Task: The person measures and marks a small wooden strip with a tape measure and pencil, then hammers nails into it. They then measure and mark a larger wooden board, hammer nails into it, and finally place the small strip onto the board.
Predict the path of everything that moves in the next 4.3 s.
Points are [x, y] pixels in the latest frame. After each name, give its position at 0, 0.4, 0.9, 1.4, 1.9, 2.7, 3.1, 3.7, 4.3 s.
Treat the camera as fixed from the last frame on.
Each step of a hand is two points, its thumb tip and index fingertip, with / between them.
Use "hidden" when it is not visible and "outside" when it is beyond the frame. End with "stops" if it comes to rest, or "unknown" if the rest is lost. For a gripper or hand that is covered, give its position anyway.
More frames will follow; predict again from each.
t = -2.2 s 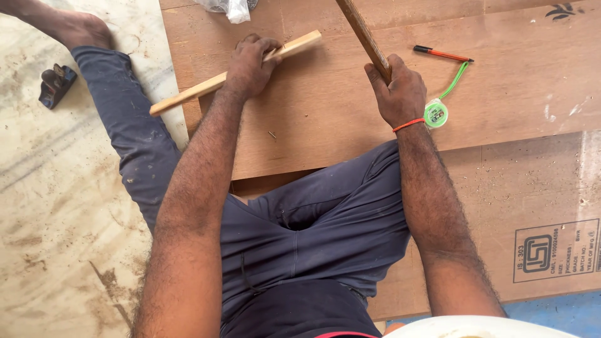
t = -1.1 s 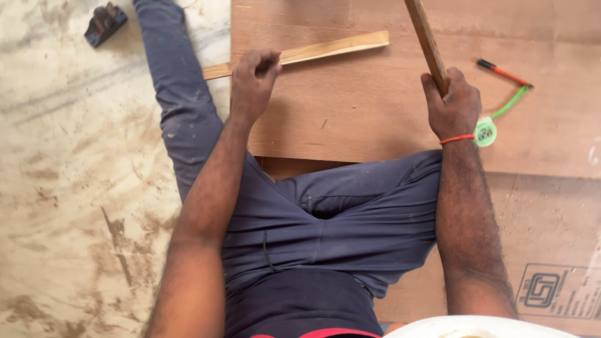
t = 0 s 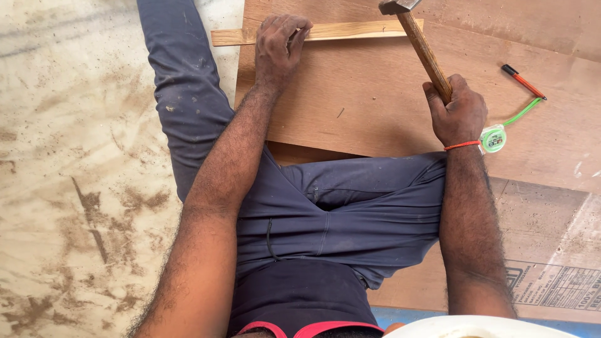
hammer with wooden handle: [425, 56] [423, 58] [368, 67] [364, 69] [366, 73] [364, 66] [421, 45] [400, 43] [395, 46]
left hand: [308, 27]/[307, 26] [307, 27]/[307, 27] [303, 31]/[299, 15] [304, 31]/[298, 16] [305, 31]/[298, 14] [307, 40]/[296, 14] [307, 39]/[294, 9] [308, 40]/[295, 3] [304, 44]/[302, 17]
right hand: [424, 86]/[442, 97] [421, 85]/[440, 96] [373, 89]/[393, 93] [372, 88]/[388, 93] [369, 93]/[388, 98] [370, 90]/[389, 95] [397, 72]/[411, 81] [385, 74]/[404, 78] [391, 76]/[407, 83]

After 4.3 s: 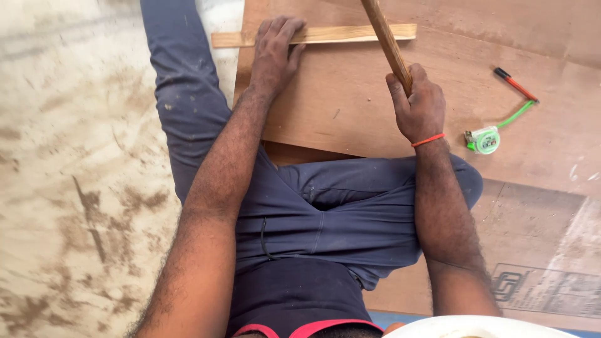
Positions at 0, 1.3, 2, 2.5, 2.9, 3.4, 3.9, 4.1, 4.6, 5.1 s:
light wooden strip: [314, 36] [337, 19] [344, 21] outside outside [509, 68] [502, 19] [469, 62] [471, 74] [471, 74]
hammer with wooden handle: [392, 49] [394, 69] [391, 77] [432, 91] [414, 98] [408, 102] stops
left hand: [303, 46]/[301, 20] [317, 42]/[315, 20] [312, 44]/[306, 14] [308, 26]/[307, 18] [332, 61]/[331, 51] [351, 90]/[353, 81] [331, 117]/[328, 104] [333, 116]/[333, 109] [305, 93]/[295, 77] [292, 79]/[272, 62]
right hand: [387, 76]/[403, 83] [398, 82]/[413, 89] [389, 89]/[406, 94] [430, 106]/[444, 92] [402, 95]/[412, 86] [494, 62]/[503, 44] [486, 70]/[495, 54] [468, 72]/[478, 61] [419, 82]/[431, 68] [397, 91]/[411, 73]

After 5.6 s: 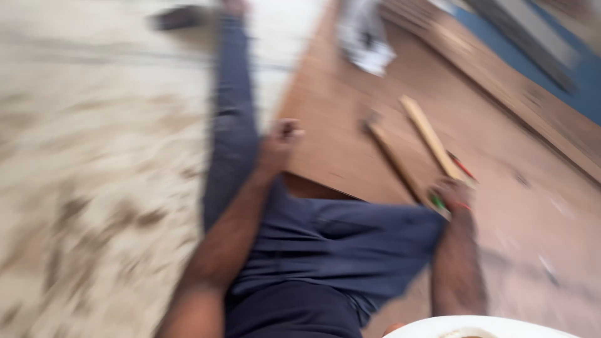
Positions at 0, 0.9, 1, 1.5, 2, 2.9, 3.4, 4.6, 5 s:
hammer with wooden handle: [398, 165] [398, 165] [398, 165] [430, 194] [450, 220] stops
green tape measure: [439, 200] [355, 181] [344, 161] [417, 162] [406, 178] [353, 208] [348, 216] [351, 205] [348, 205]
orange pencil with black cap: [462, 167] [462, 167] [467, 173] [492, 168] [390, 169] [462, 145] [354, 165] [396, 151] [407, 146]
left hand: [302, 133]/[300, 128] [352, 189]/[349, 170] [343, 171]/[338, 152] [393, 170]/[393, 143] [387, 186]/[377, 156] [341, 191]/[333, 192] [330, 198]/[321, 198] [343, 155]/[339, 153] [338, 158]/[333, 156]
right hand: [435, 186]/[447, 179] [467, 160]/[477, 156] [464, 168]/[472, 168] [483, 171]/[487, 170] [384, 177]/[382, 164] [441, 140]/[453, 131] [350, 172]/[348, 149] [383, 152]/[385, 148] [409, 141]/[390, 147]

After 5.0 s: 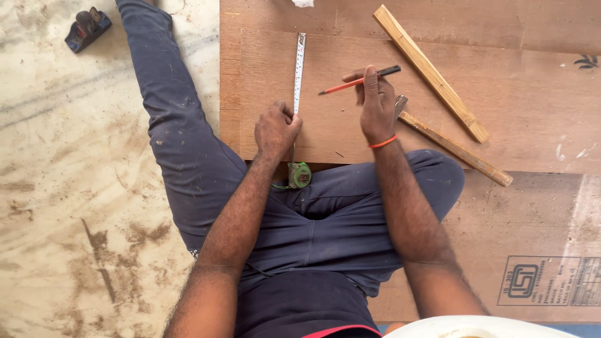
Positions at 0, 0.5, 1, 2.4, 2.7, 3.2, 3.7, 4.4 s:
green tape measure: [300, 176] [299, 175] [297, 178] [298, 178] [296, 177] [297, 177] [407, 119] [401, 114]
orange pencil with black cap: [359, 81] [332, 118] [318, 129] [326, 138] [312, 144] [307, 166] [400, 116] [392, 112]
left hand: [296, 118]/[290, 118] [302, 119]/[294, 115] [303, 126]/[293, 119] [299, 123]/[292, 119] [301, 117]/[297, 108] [273, 116]/[269, 112] [300, 111]/[304, 115] [332, 124]/[329, 117]
right hand: [356, 75]/[342, 88] [331, 109]/[326, 104] [317, 120]/[312, 111] [322, 125]/[318, 119] [302, 135]/[304, 127] [292, 161]/[295, 153] [382, 129]/[388, 114] [381, 117]/[387, 110]

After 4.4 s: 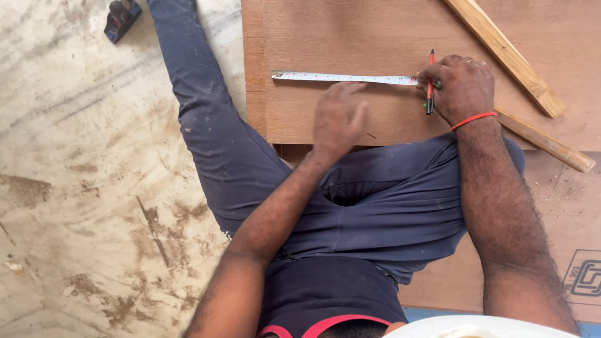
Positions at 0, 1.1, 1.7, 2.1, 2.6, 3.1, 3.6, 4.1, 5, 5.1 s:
green tape measure: [441, 84] [426, 100] [426, 103] [426, 105] [426, 105] [427, 104] [425, 102] [407, 112] [298, 151] [298, 151]
orange pencil with black cap: [430, 83] [371, 78] [368, 76] [365, 75] [363, 76] [363, 77] [436, 63] [487, 59] [522, 52] [521, 56]
left hand: [359, 101]/[355, 92] [404, 128]/[402, 95] [409, 128]/[402, 96] [410, 129]/[406, 95] [410, 129]/[406, 96] [406, 133]/[403, 101] [412, 121]/[406, 85] [408, 130]/[417, 98] [370, 142]/[377, 136] [369, 140]/[371, 135]
right hand: [417, 90]/[425, 80] [361, 69]/[358, 65] [355, 79]/[345, 76] [351, 76]/[343, 76] [348, 79]/[342, 79] [350, 78]/[343, 77] [414, 47]/[403, 42] [471, 33]/[452, 30] [495, 33]/[479, 41] [495, 35]/[481, 42]

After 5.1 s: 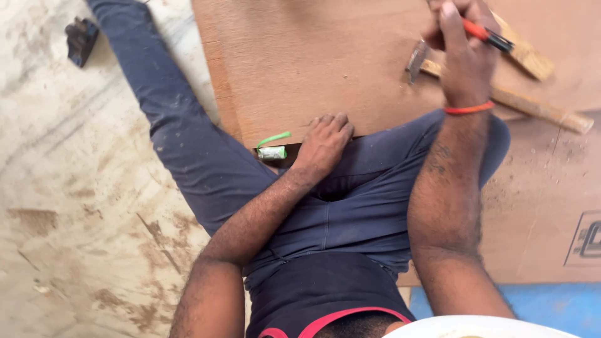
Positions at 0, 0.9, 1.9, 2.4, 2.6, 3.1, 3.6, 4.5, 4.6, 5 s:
hammer with wooden handle: [498, 94] [498, 94] [478, 15] [395, 49] [401, 43] [396, 51] [392, 50] [389, 52] [389, 52] [383, 67]
orange pencil with black cap: [477, 31] [541, 86] [523, 99] [511, 107] stops
left hand: [344, 133]/[346, 127] [289, 68]/[289, 64] [285, 72]/[288, 71] [284, 74]/[288, 73] [285, 73]/[288, 73] stops
right hand: [453, 7]/[439, 16] [524, 104]/[584, 69] [479, 47]/[481, 56] [380, 63]/[405, 68] [380, 58]/[407, 64] [380, 63]/[403, 69] [379, 64]/[401, 70] [379, 66]/[397, 70] [379, 66]/[398, 69] [371, 76]/[390, 75]

